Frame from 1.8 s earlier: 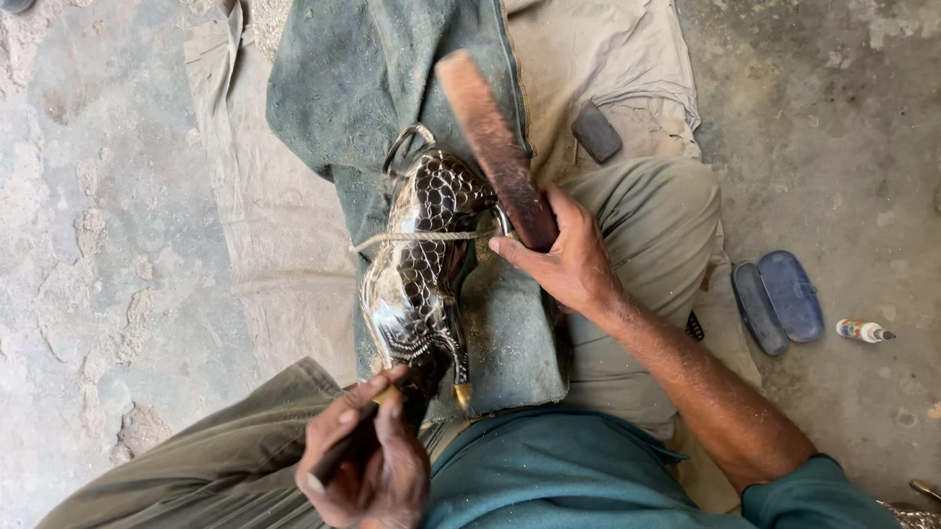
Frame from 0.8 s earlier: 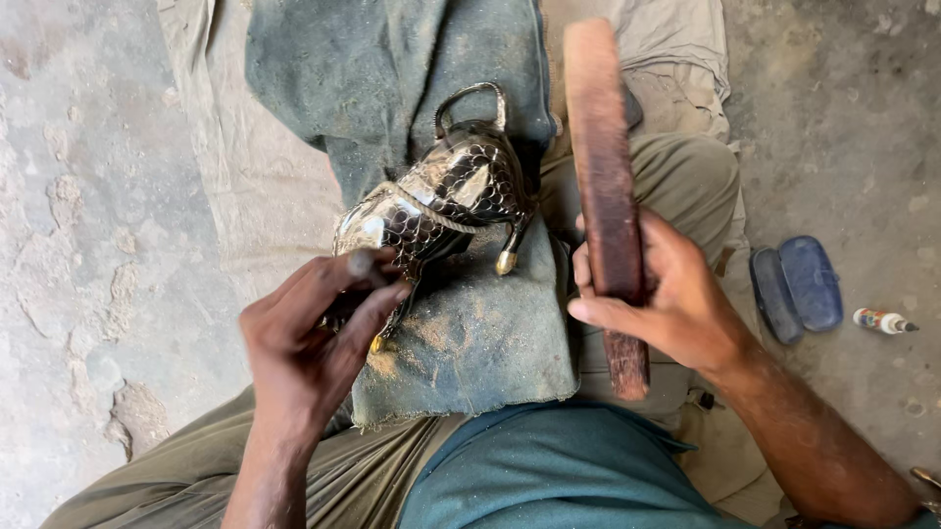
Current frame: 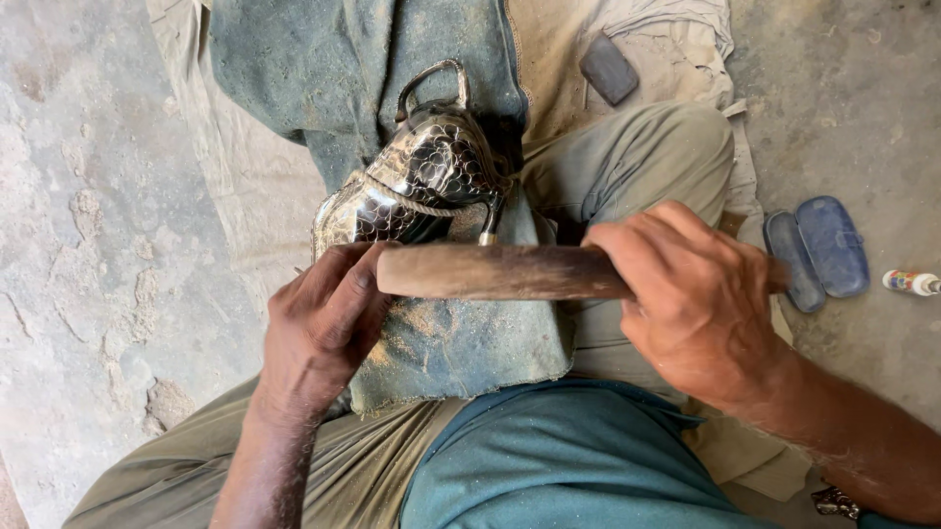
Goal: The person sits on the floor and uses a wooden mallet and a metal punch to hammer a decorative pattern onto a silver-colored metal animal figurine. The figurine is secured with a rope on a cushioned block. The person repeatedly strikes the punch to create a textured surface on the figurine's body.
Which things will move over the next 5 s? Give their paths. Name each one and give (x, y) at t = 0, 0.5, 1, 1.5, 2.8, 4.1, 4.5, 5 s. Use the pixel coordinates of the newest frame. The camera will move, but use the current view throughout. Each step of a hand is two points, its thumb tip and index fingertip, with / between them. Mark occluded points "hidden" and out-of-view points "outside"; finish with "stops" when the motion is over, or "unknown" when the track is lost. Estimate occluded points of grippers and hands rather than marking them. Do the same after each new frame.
long wooden mallet stick: (566, 273) (561, 246) (518, 263) (522, 270) (523, 266) (524, 256) (508, 232) (569, 239)
dark metal punch: (374, 251) (364, 259) hidden hidden hidden hidden (352, 277) hidden
left hand: (396, 283)/(390, 240) (385, 264)/(366, 239) (381, 276)/(364, 260) (379, 284)/(367, 273) (358, 291)/(345, 284) (361, 289)/(344, 276) (370, 284)/(352, 271) (377, 281)/(364, 264)
right hand: (606, 267)/(598, 233) (603, 244)/(589, 209) (602, 224)/(582, 207) (580, 254)/(566, 227) (553, 235)/(552, 219) (558, 248)/(554, 225) (555, 240)/(559, 228) (574, 231)/(562, 207)

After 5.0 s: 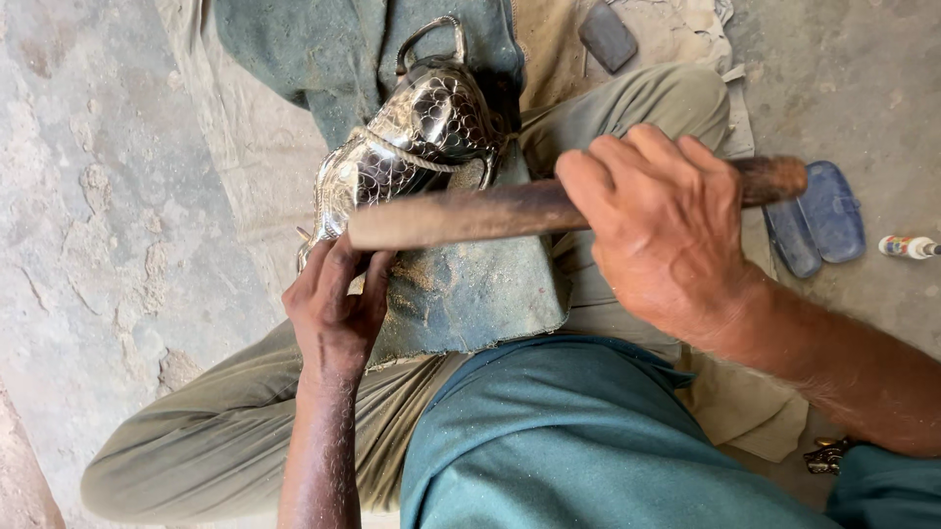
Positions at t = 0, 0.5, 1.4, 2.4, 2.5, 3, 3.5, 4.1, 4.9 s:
long wooden mallet stick: (566, 204) (517, 211) (517, 247) (623, 141) (629, 154) (535, 265) (554, 265) (635, 145) (647, 82)
dark metal punch: hidden hidden hidden (290, 252) (325, 244) hidden hidden (307, 221) (410, 166)
left hand: (380, 252)/(367, 234) (384, 255)/(365, 240) (382, 279)/(370, 258) (317, 252)/(276, 235) (365, 257)/(339, 238) (386, 280)/(370, 254) (381, 287)/(380, 269) (352, 238)/(318, 209) (422, 201)/(404, 138)
right hand: (572, 196)/(559, 171) (574, 203)/(562, 181) (554, 222)/(543, 192) (579, 237)/(586, 185) (587, 249)/(592, 180) (602, 260)/(587, 222) (604, 252)/(582, 234) (595, 239)/(606, 174) (640, 197)/(657, 146)

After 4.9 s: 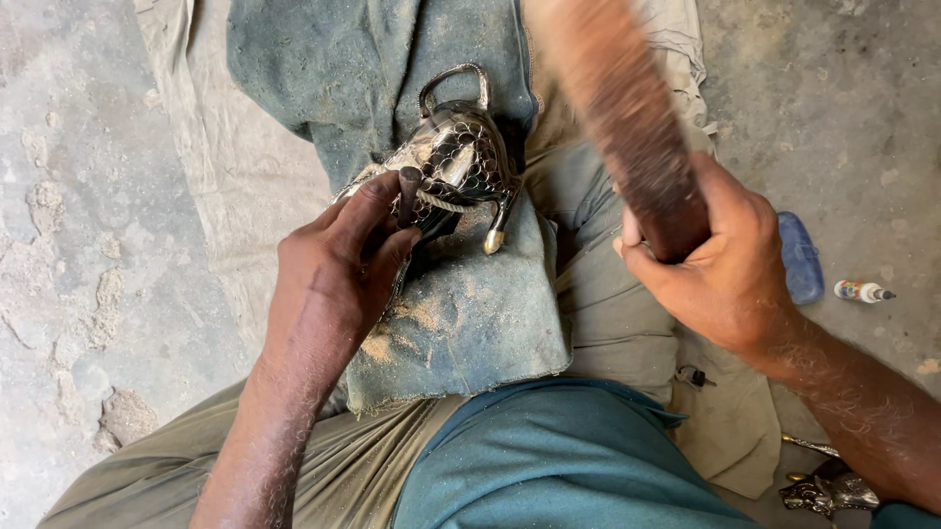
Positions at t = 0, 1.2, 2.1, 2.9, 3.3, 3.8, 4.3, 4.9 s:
long wooden mallet stick: (635, 132) (551, 184) (502, 216) (485, 239) (559, 241) (535, 259) (557, 249) (486, 249)
dark metal punch: (406, 200) (390, 241) (362, 273) hidden hidden hidden hidden hidden
left hand: (416, 235)/(402, 173) (407, 256)/(381, 222) (379, 277)/(363, 260) (385, 270)/(365, 254) (384, 276)/(369, 261) (347, 299)/(388, 257) (403, 281)/(382, 250) (385, 273)/(363, 265)
right hand: (628, 238)/(644, 191) (641, 218)/(644, 182) (590, 239)/(594, 206) (592, 207)/(588, 203) (573, 215)/(588, 205) (559, 221)/(558, 206) (588, 217)/(591, 209) (565, 214)/(566, 206)

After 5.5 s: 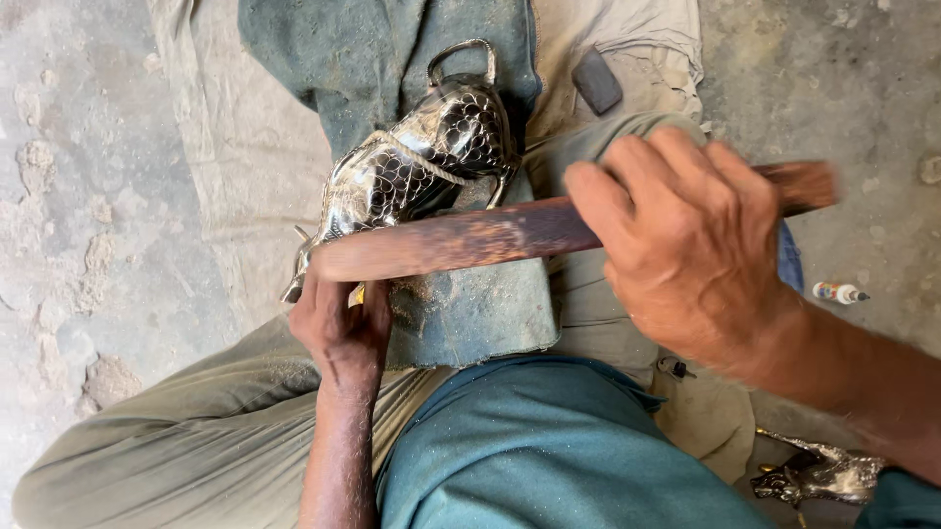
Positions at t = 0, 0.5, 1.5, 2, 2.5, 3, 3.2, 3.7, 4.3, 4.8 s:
long wooden mallet stick: (566, 225) (556, 218) (547, 108) (560, 124) (515, 187) (526, 239) (537, 140) (564, 204) (624, 328) (617, 363)
dark metal punch: hidden hidden (361, 253) (366, 250) (361, 253) (366, 260) (368, 263) (313, 322) (264, 209) (291, 212)
left hand: (371, 268)/(354, 251) (372, 265)/(354, 245) (377, 262)/(362, 244) (377, 259)/(360, 235) (376, 263)/(357, 235) (376, 282)/(366, 247) (384, 269)/(366, 239) (352, 293)/(321, 286) (290, 209)/(255, 193) (305, 213)/(290, 201)
right hand: (590, 192)/(592, 190) (603, 200)/(594, 190) (581, 204)/(593, 178) (597, 211)/(595, 172) (604, 214)/(601, 171) (600, 239)/(577, 192) (575, 242)/(581, 196) (624, 228)/(622, 189) (633, 331)/(630, 276) (536, 208)/(535, 155)

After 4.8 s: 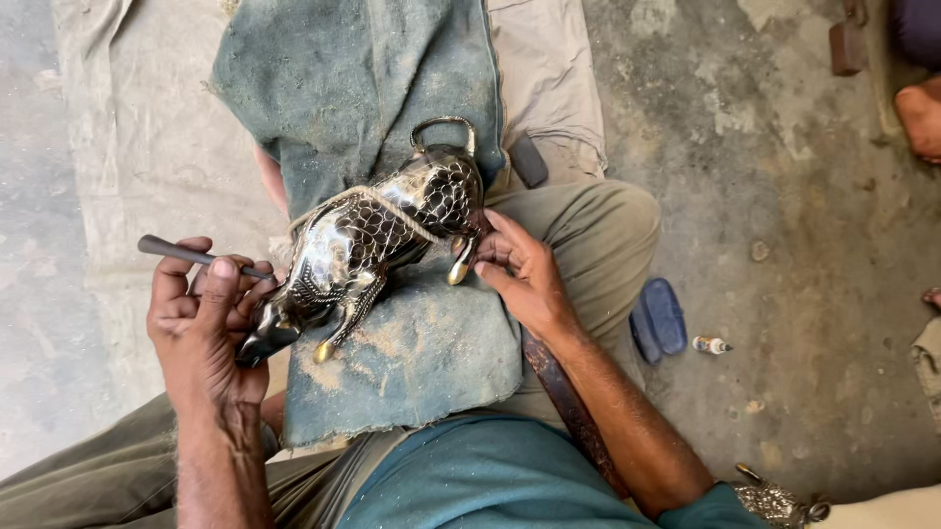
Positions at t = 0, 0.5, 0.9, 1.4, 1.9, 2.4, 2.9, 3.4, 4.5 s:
dark metal punch: (206, 259) (211, 263) (298, 397) (351, 297) (398, 285) (407, 346) (375, 394) (303, 424) (149, 319)
engraved silver bull figurine: (382, 228) (391, 232) (416, 286) (442, 292) (462, 289) (466, 277) (447, 288) (387, 282) (256, 304)
thin off-white rope: (385, 204) (385, 204) (385, 204) (397, 268) (425, 284) (422, 336) (399, 383) (378, 361) (307, 299)
left hand: (224, 261)/(204, 246) (237, 271)/(219, 262) (336, 406)/(317, 383) (368, 300)/(379, 276) (453, 348)/(404, 279) (454, 364)/(406, 349) (436, 378)/(385, 380) (362, 364)/(338, 383) (233, 315)/(172, 269)
right hand: (469, 265)/(468, 216) (457, 263)/(456, 230) (458, 272)/(456, 239) (455, 266)/(456, 235) (478, 253)/(478, 219) (497, 257)/(495, 226) (481, 268)/(482, 234) (420, 258)/(419, 208) (359, 225)/(369, 178)

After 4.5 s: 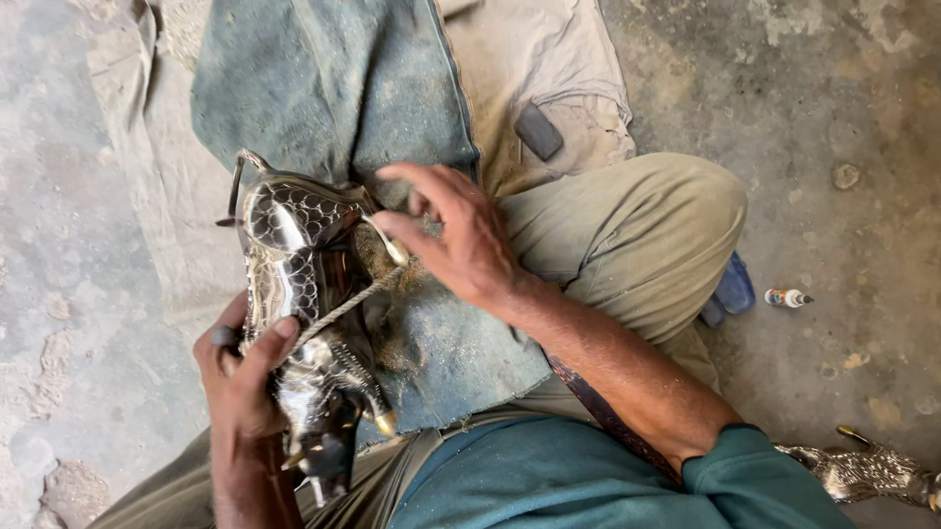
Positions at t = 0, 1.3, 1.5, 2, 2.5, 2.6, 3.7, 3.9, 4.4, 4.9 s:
long wooden mallet stick: (606, 416) (606, 416) (606, 416) (606, 416) (606, 416) (606, 416) (608, 284) (635, 232) (673, 237) (578, 158)
dark metal punch: (225, 339) hidden hidden hidden hidden hidden (364, 324) (416, 317) (479, 313) (414, 317)
engraved silver bull figurine: (304, 316) (280, 311) (281, 308) (281, 303) (282, 297) (274, 297) (359, 232) stops
thin off-white rope: (338, 310) (388, 294) stops
left hand: (289, 328)/(239, 292) (286, 363)/(271, 366) unknown
right hand: (382, 229)/(386, 181) (442, 343)/(434, 285) (476, 387)/(459, 332) (468, 371)/(447, 292) (454, 400)/(437, 304) (450, 391)/(435, 299) (588, 356)/(592, 327) (615, 324)/(630, 282) (639, 319)/(654, 280) (703, 236)/(679, 171)

